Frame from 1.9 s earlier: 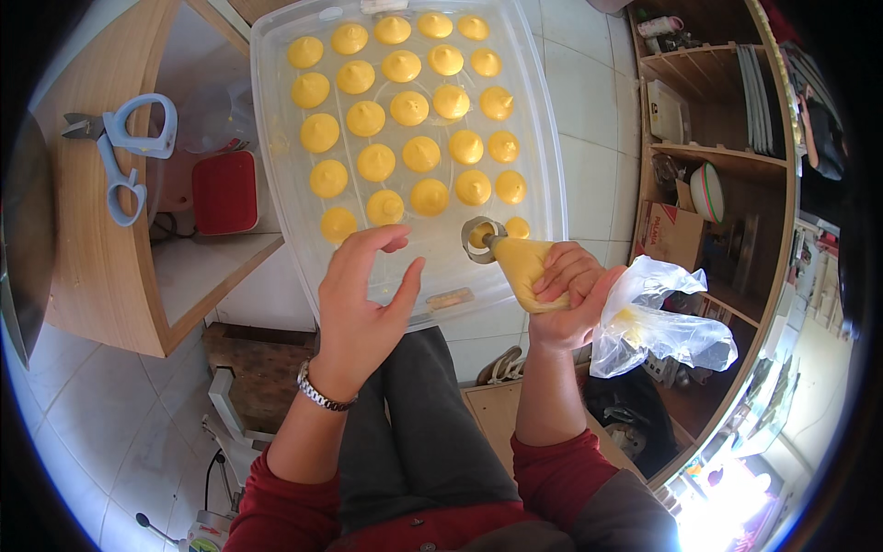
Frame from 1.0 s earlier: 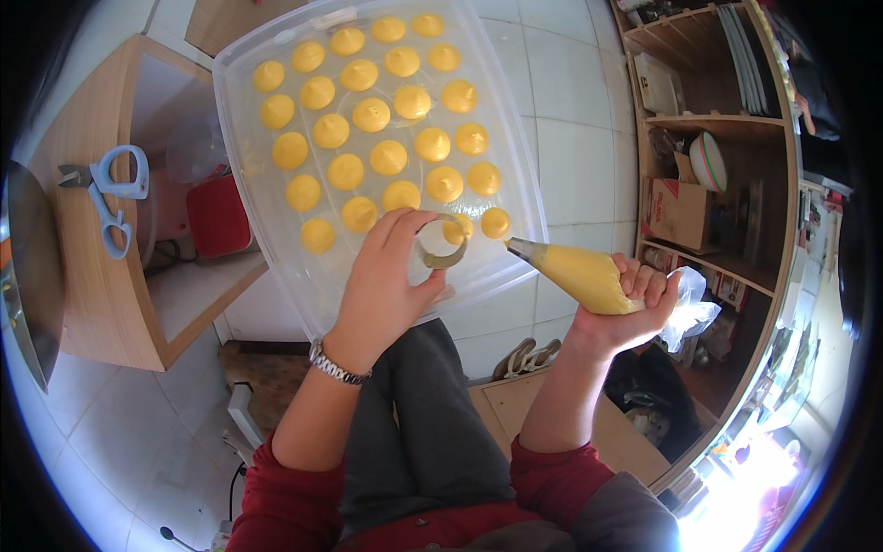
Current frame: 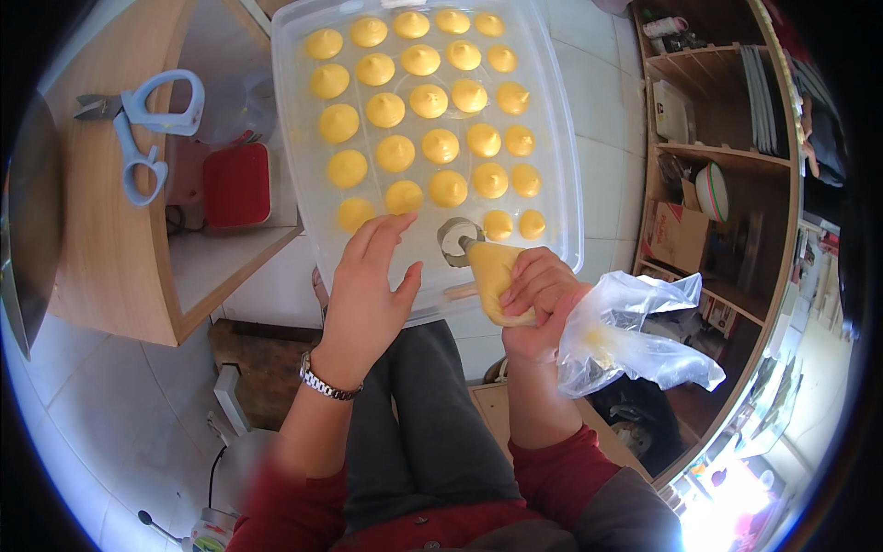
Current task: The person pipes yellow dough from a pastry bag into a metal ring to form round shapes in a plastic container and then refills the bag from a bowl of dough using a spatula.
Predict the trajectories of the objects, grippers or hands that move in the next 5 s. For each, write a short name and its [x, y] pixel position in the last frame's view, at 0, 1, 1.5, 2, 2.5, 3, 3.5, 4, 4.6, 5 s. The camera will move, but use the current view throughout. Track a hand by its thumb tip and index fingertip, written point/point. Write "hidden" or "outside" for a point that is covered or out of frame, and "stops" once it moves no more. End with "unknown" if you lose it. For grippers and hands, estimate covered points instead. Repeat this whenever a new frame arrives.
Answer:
pastry bag of yellow dough: [504, 282] [500, 279] [529, 273] [594, 286] [595, 298] [514, 419] [470, 325] [427, 292] stops
metal ring mold: [459, 241] [459, 241] [459, 241] [433, 257] [420, 254] stops
left hand: [417, 270]/[415, 217] [397, 265]/[397, 227] [429, 271]/[439, 221] [423, 287]/[434, 232] [407, 287]/[411, 229] [503, 397]/[503, 360] [384, 376]/[352, 353] [349, 369]/[326, 353] stops
right hand: [584, 291]/[540, 319] [574, 273]/[541, 311] [627, 273]/[584, 307] [677, 282]/[651, 313] [686, 299]/[655, 331] [579, 458]/[525, 428] [616, 351]/[539, 362] [516, 277]/[486, 310] [509, 275]/[482, 314] [502, 272]/[480, 311]

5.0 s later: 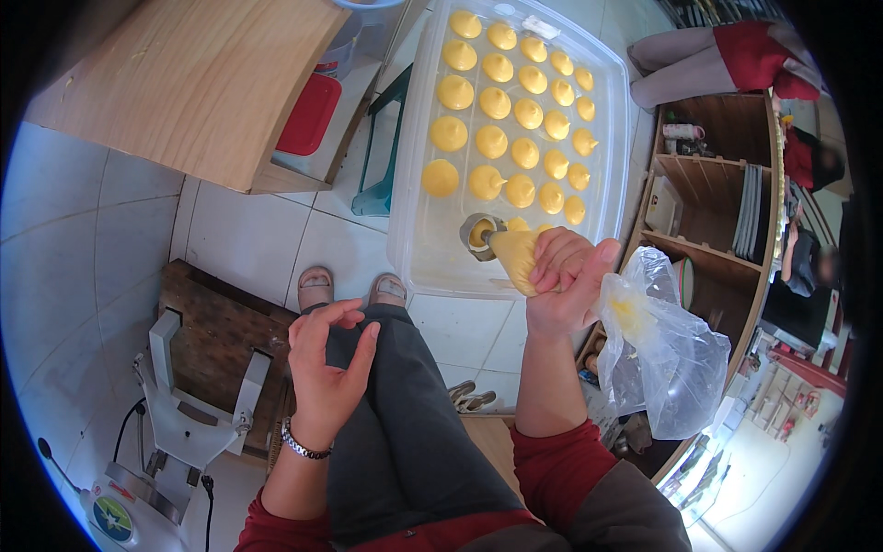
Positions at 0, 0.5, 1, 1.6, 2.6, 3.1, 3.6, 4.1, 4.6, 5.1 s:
pastry bag of yellow dough: [521, 258] [566, 262] [614, 303] [617, 315] [455, 252] [462, 252] [466, 251] [534, 251] [533, 259] [579, 262]
metal ring mold: [481, 236] [481, 236] [493, 240] [443, 237] stops
left hand: [369, 331]/[354, 304] [404, 293]/[397, 263] [466, 260]/[501, 221] [423, 270]/[440, 221] [329, 322]/[319, 309] [328, 319]/[319, 307] unknown
right hand: [611, 247]/[567, 286] [661, 259]/[625, 287] [682, 303]/[657, 328] [686, 315]/[661, 342] [539, 227]/[503, 275] [540, 222]/[511, 275] [534, 215]/[512, 268] [651, 234]/[610, 274] [625, 249]/[583, 284] [669, 257]/[639, 289]

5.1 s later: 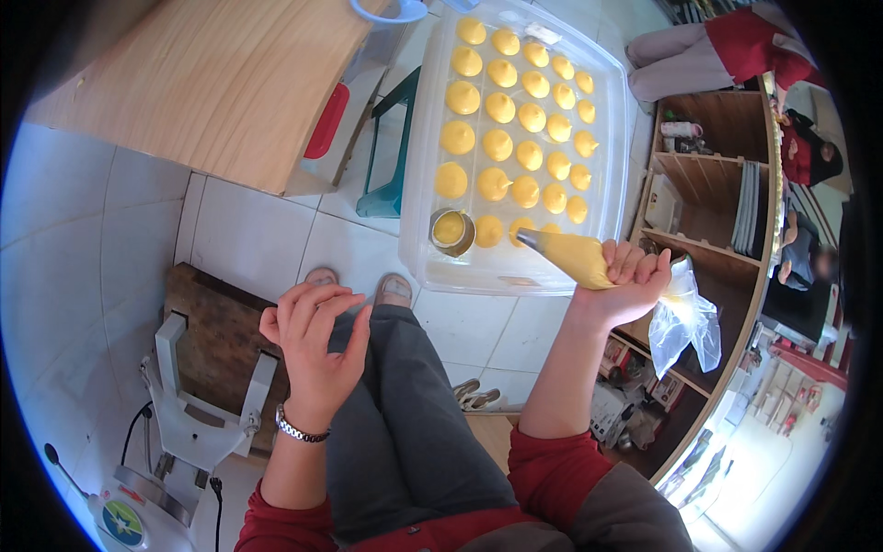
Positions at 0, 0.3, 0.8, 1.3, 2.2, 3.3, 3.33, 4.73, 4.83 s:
pastry bag of yellow dough: [584, 259] [589, 262] [577, 256] [614, 269] [614, 287] [630, 338] [631, 339] hidden hidden
metal ring mold: [451, 232] [451, 232] [451, 232] [451, 232] [451, 232] [478, 248] [485, 259] [242, 13] [242, 13]
right hand: [669, 254]/[641, 285] [672, 255]/[644, 287] [649, 243]/[626, 277] [685, 270]/[660, 297] [644, 294]/[637, 288] [642, 332]/[640, 327] [643, 332]/[641, 326] unknown

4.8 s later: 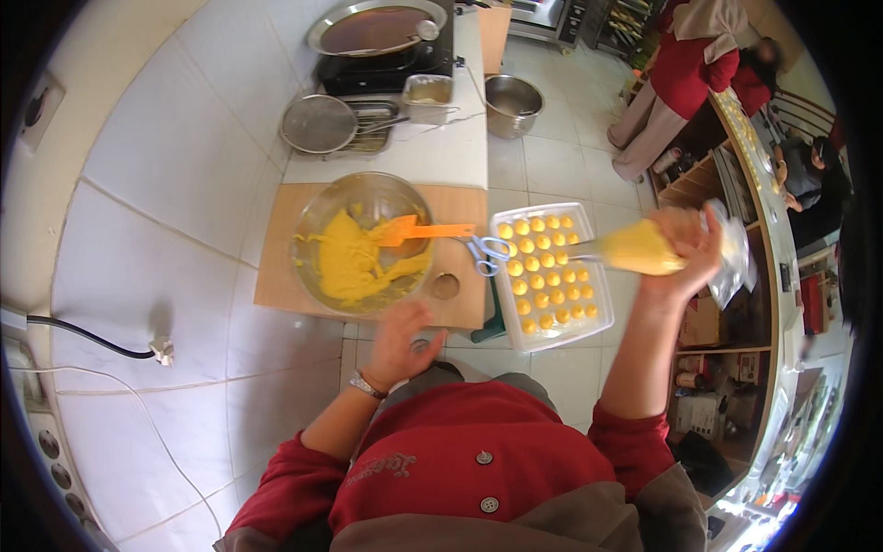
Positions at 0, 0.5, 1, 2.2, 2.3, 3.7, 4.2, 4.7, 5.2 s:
pastry bag of yellow dough: [646, 248] [338, 148] [294, 158] [393, 200] [427, 194] [591, 272] [587, 271] [596, 276] [570, 276]
left hand: [432, 325]/[414, 295] [354, 165]/[320, 103] [274, 120]/[309, 123] [339, 242]/[314, 201] [358, 308]/[342, 291] [429, 339]/[443, 331] stops
right hand: [704, 216]/[694, 244] [318, 217]/[308, 197] [303, 215]/[303, 205] [427, 169]/[404, 184] [464, 170]/[449, 179] [607, 261]/[598, 269] [605, 263]/[596, 271] [620, 266]/[611, 278] [586, 265]/[575, 276]

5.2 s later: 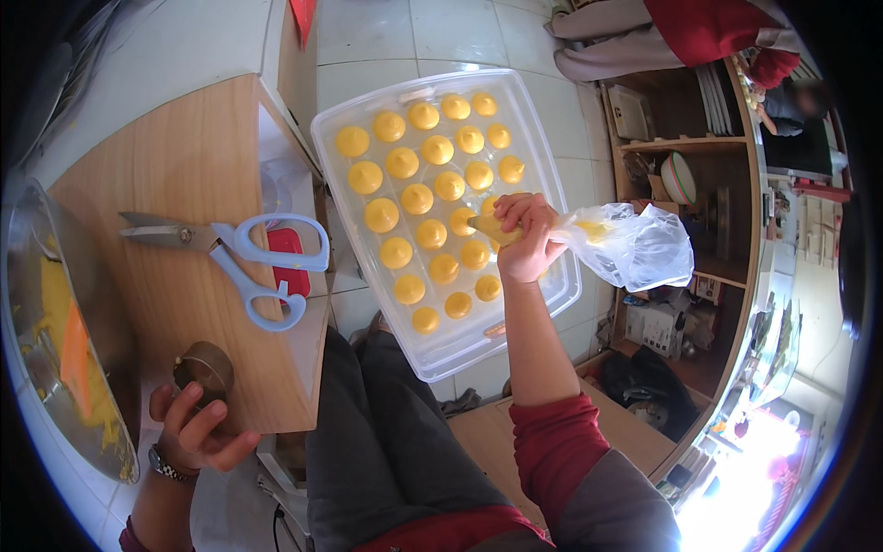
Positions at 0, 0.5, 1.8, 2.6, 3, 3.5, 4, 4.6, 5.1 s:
pastry bag of yellow dough: [505, 228] [550, 227] [572, 219] [456, 192] [512, 178] [446, 144] [446, 140] [493, 172] [505, 173]
left hand: [249, 425]/[252, 436] [249, 425]/[253, 434] [257, 427]/[257, 433] [263, 432]/[260, 434] stops
right hand: [541, 206]/[516, 226] [601, 214]/[583, 236] [617, 209]/[603, 231] [465, 156]/[456, 190] [569, 151]/[550, 180] [486, 100]/[470, 133] [484, 99]/[472, 132] [528, 133]/[522, 169] [550, 142]/[539, 173]

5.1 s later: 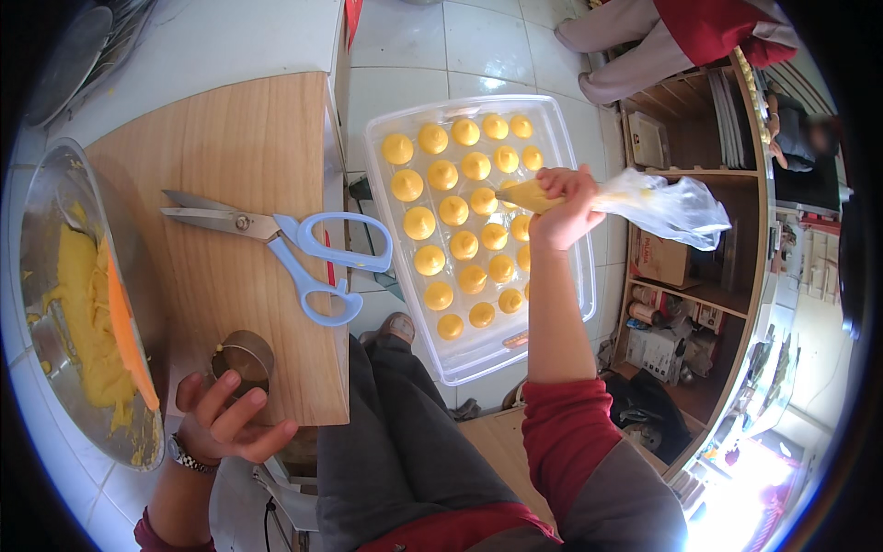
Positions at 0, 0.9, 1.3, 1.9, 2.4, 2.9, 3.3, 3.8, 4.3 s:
pastry bag of yellow dough: [538, 195] [556, 188] [574, 174] [507, 154] [557, 151] [549, 149] [532, 153] [534, 159] [582, 151]
right hand: [581, 170]/[568, 197] [591, 161]/[579, 190] [628, 160]/[611, 184] [540, 116]/[529, 151] [608, 129]/[591, 155] [587, 119]/[568, 145] [584, 122]/[574, 152] [581, 131]/[563, 155] [629, 132]/[609, 154]

